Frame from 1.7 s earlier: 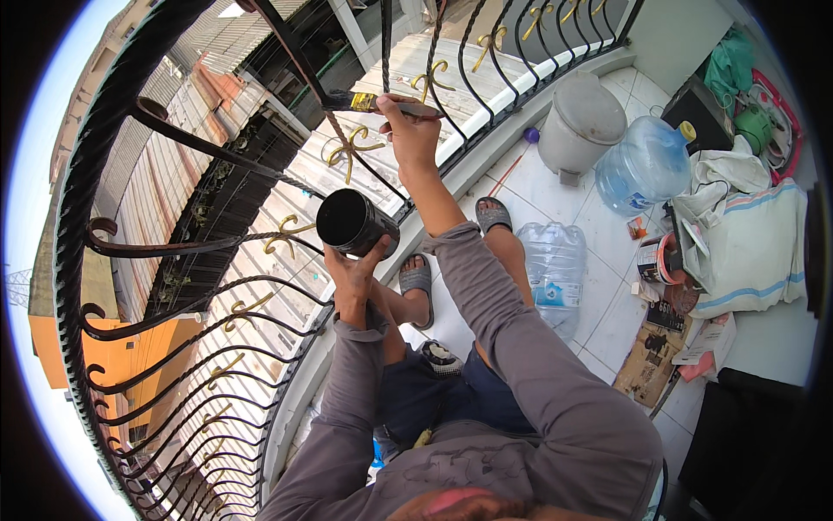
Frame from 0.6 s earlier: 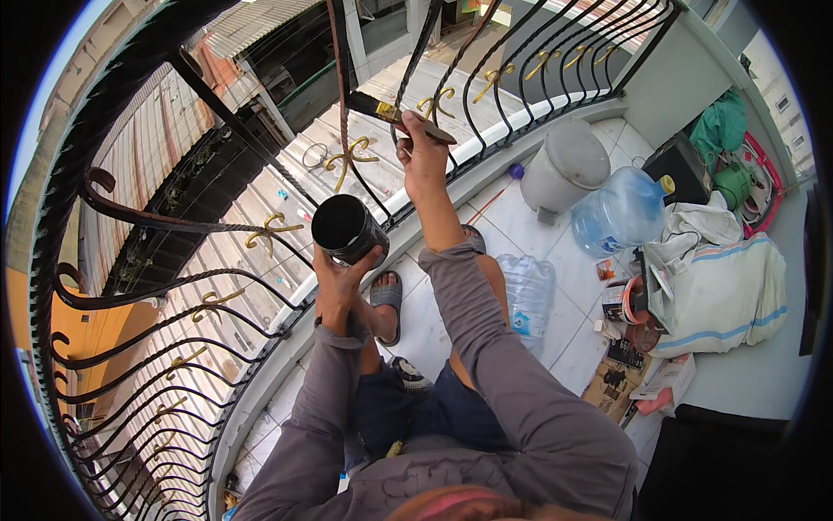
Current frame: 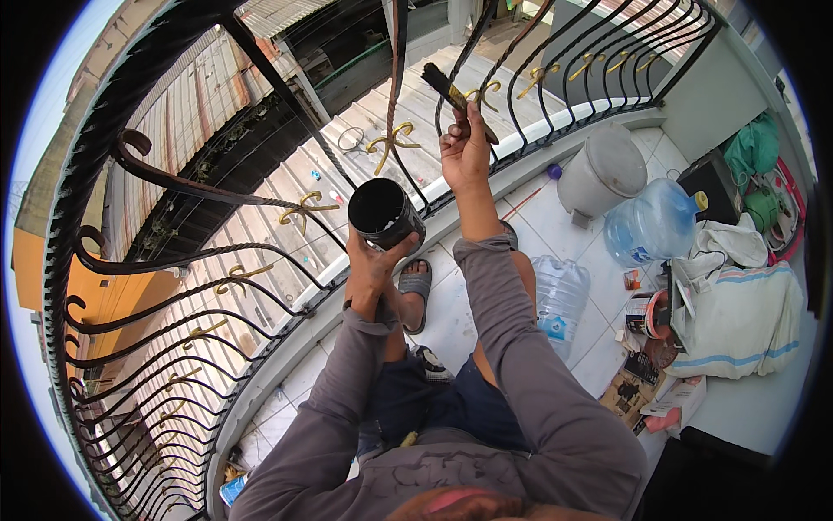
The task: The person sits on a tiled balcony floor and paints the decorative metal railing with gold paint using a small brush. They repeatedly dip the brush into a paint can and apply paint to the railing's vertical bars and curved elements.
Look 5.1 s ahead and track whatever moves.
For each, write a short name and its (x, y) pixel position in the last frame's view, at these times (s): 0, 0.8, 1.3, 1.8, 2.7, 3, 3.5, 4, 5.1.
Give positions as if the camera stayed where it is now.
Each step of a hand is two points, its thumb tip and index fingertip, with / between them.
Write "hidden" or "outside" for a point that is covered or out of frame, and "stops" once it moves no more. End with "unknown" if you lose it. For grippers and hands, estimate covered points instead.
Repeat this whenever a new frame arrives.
small black paint can: (384, 215) (402, 203) (403, 199) stops
paintbrush with yellow ferrule: (459, 102) (451, 111) (469, 96) (500, 63) (474, 88) (477, 84) (476, 84) (476, 91) (487, 85)
left hand: (417, 235)/(379, 204) (432, 233)/(386, 194) (434, 231)/(387, 192) stops
right hand: (468, 104)/(462, 104) (455, 108)/(457, 106) (479, 95)/(481, 94) (519, 81)/(509, 75) (487, 92)/(486, 91) (487, 89)/(487, 87) (490, 92)/(485, 87) (487, 94)/(487, 95) (500, 88)/(497, 90)

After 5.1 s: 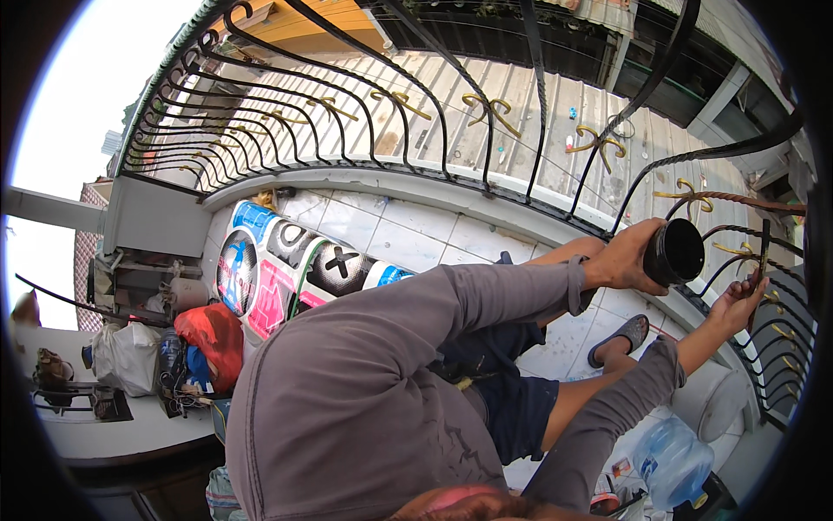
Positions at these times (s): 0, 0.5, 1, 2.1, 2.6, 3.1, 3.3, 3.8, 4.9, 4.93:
small black paint can: (673, 253) (675, 261) (680, 269) (679, 267) (678, 266) (678, 268) (679, 268) (679, 264) (666, 273) (666, 273)
paintbrush with yellow ferrule: (761, 264) (765, 277) (765, 283) (771, 279) (770, 274) (773, 278) (775, 284) (784, 288) (700, 285) (699, 285)
left hand: (660, 296)/(671, 231) (661, 304)/(673, 238) (663, 309)/(675, 245) (663, 307)/(674, 250) (663, 305)/(673, 247) (663, 308)/(676, 246) (662, 309)/(677, 245) (663, 306)/(677, 241) (653, 310)/(674, 250) (653, 310)/(674, 250)
right hand: (764, 279)/(760, 274) (768, 295)/(764, 289) (765, 307)/(760, 301) (771, 307)/(765, 301) (770, 302)/(765, 297) (772, 307)/(767, 303) (775, 312)/(769, 308) (782, 324)/(778, 315) (692, 279)/(700, 275) (690, 278)/(699, 273)

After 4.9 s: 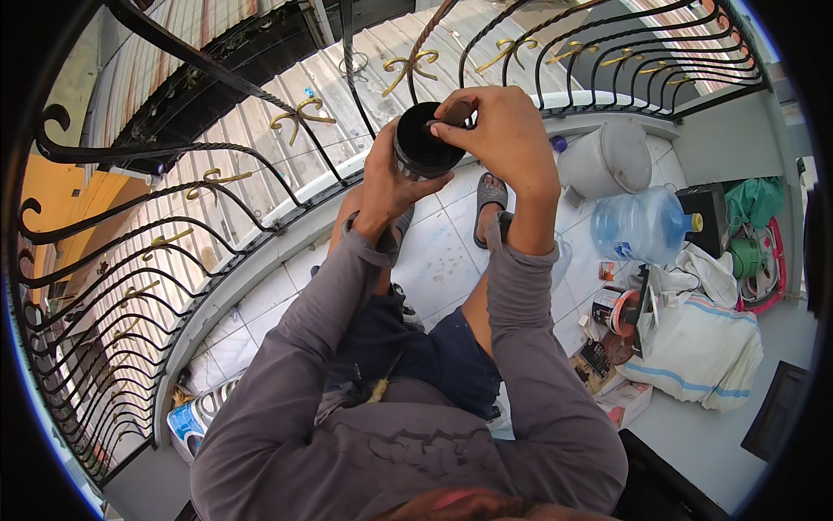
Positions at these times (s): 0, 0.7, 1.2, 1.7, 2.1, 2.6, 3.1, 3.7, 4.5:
small black paint can: (427, 141) (420, 139) (425, 139) (446, 130) stops
paintbrush with yellow ferrule: (454, 119) (435, 124) (459, 114) (497, 97) (507, 95) (505, 98) (505, 101) (501, 105) (498, 107)
left hand: (449, 176)/(414, 119) (447, 174)/(410, 112) (448, 176)/(413, 114) (459, 169)/(419, 111) stops
right hand: (437, 126)/(445, 111) (426, 133)/(430, 117) (449, 121)/(455, 106) (494, 95)/(497, 85) (507, 93)/(509, 84) (506, 94)/(509, 87) (507, 98)/(507, 89) (505, 102)/(506, 92) (502, 103)/(504, 94)

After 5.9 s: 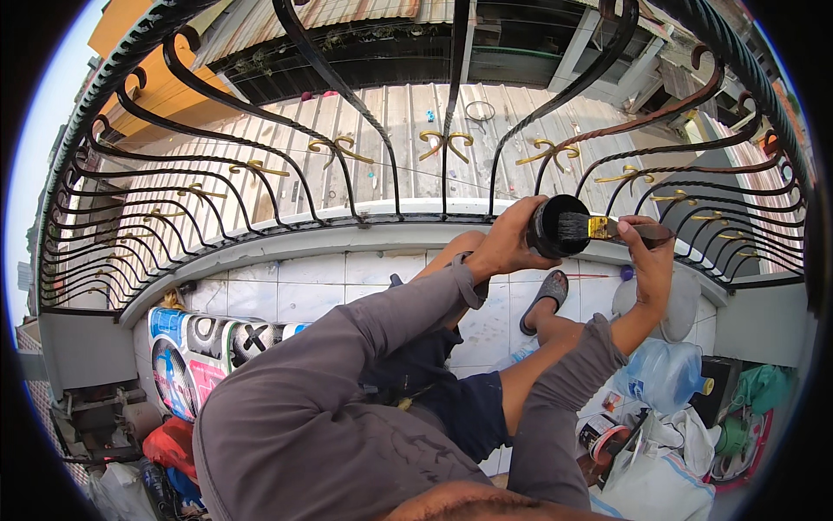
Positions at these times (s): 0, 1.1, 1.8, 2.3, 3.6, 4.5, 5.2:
small black paint can: (558, 227) (556, 205) (578, 207) (572, 212) (575, 290) (491, 348) (524, 217)
paintbrush with yellow ferrule: (614, 229) (616, 217) (630, 212) (637, 209) (667, 297) (549, 384) (604, 280)
left hand: (554, 264)/(548, 202) (566, 244)/(555, 188) (579, 239)/(573, 184) (580, 249)/(570, 192) (562, 325)/(564, 257) (481, 385)/(499, 326) (519, 264)/(527, 201)
right hand: (619, 224)/(621, 222) (624, 212)/(622, 211) (641, 209)/(637, 207) (650, 206)/(646, 204) (683, 309)/(676, 294) (563, 390)/(562, 381) (616, 290)/(608, 280)

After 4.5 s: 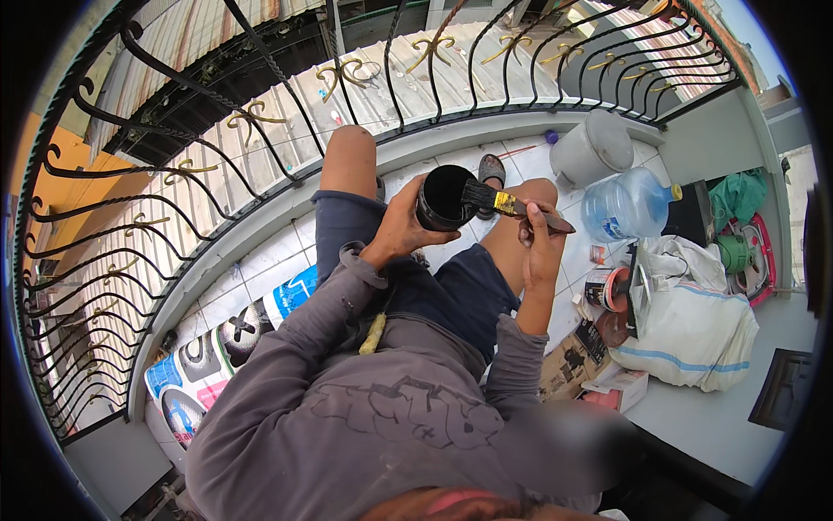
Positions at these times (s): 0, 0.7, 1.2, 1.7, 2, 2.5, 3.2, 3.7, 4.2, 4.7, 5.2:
small black paint can: (446, 198) (420, 83) (407, 85) (429, 84) (445, 86) (456, 88) stops
paintbrush with yellow ferrule: (515, 207) (514, 108) outside outside outside outside outside outside outside outside outside
left hand: (456, 236)/(443, 177) (433, 118)/(417, 71) (427, 111)/(411, 76) (438, 112)/(418, 70) (451, 114)/(431, 72) (459, 115)/(439, 75) stops
right hand: (531, 204)/(526, 200) (528, 110)/(518, 109) (556, 5)/(559, 3) outside outside outside outside outside outside outside (525, 2)/outside

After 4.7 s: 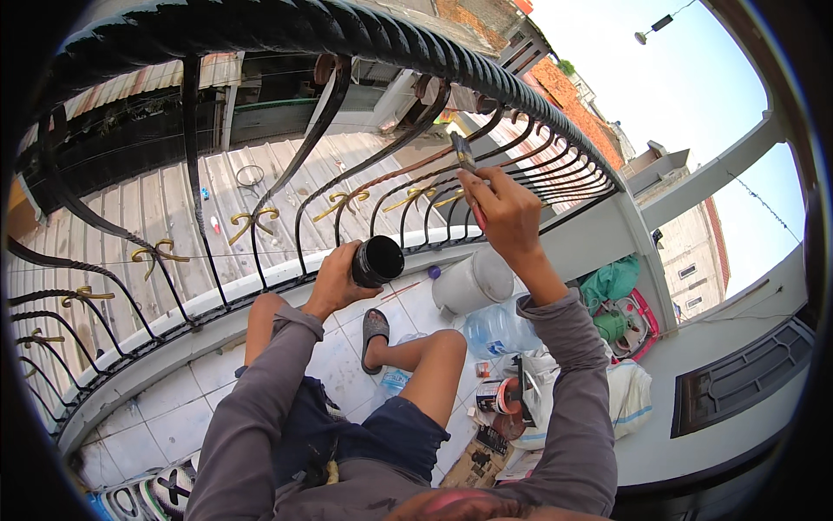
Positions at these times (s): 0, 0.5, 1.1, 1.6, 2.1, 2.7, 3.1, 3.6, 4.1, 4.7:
paintbrush with yellow ferrule: (467, 169) (463, 170) (451, 177) (457, 170) (440, 179) (435, 183) (435, 178) (425, 185) (413, 195) (415, 199)
right hand: (473, 189)/(465, 169) (472, 196)/(461, 174) (457, 192)/(447, 177) (457, 196)/(445, 181) (447, 202)/(434, 185) (444, 204)/(428, 187) (437, 206)/(422, 191) (434, 206)/(420, 190) (422, 210)/(408, 194) (422, 215)/(410, 200)

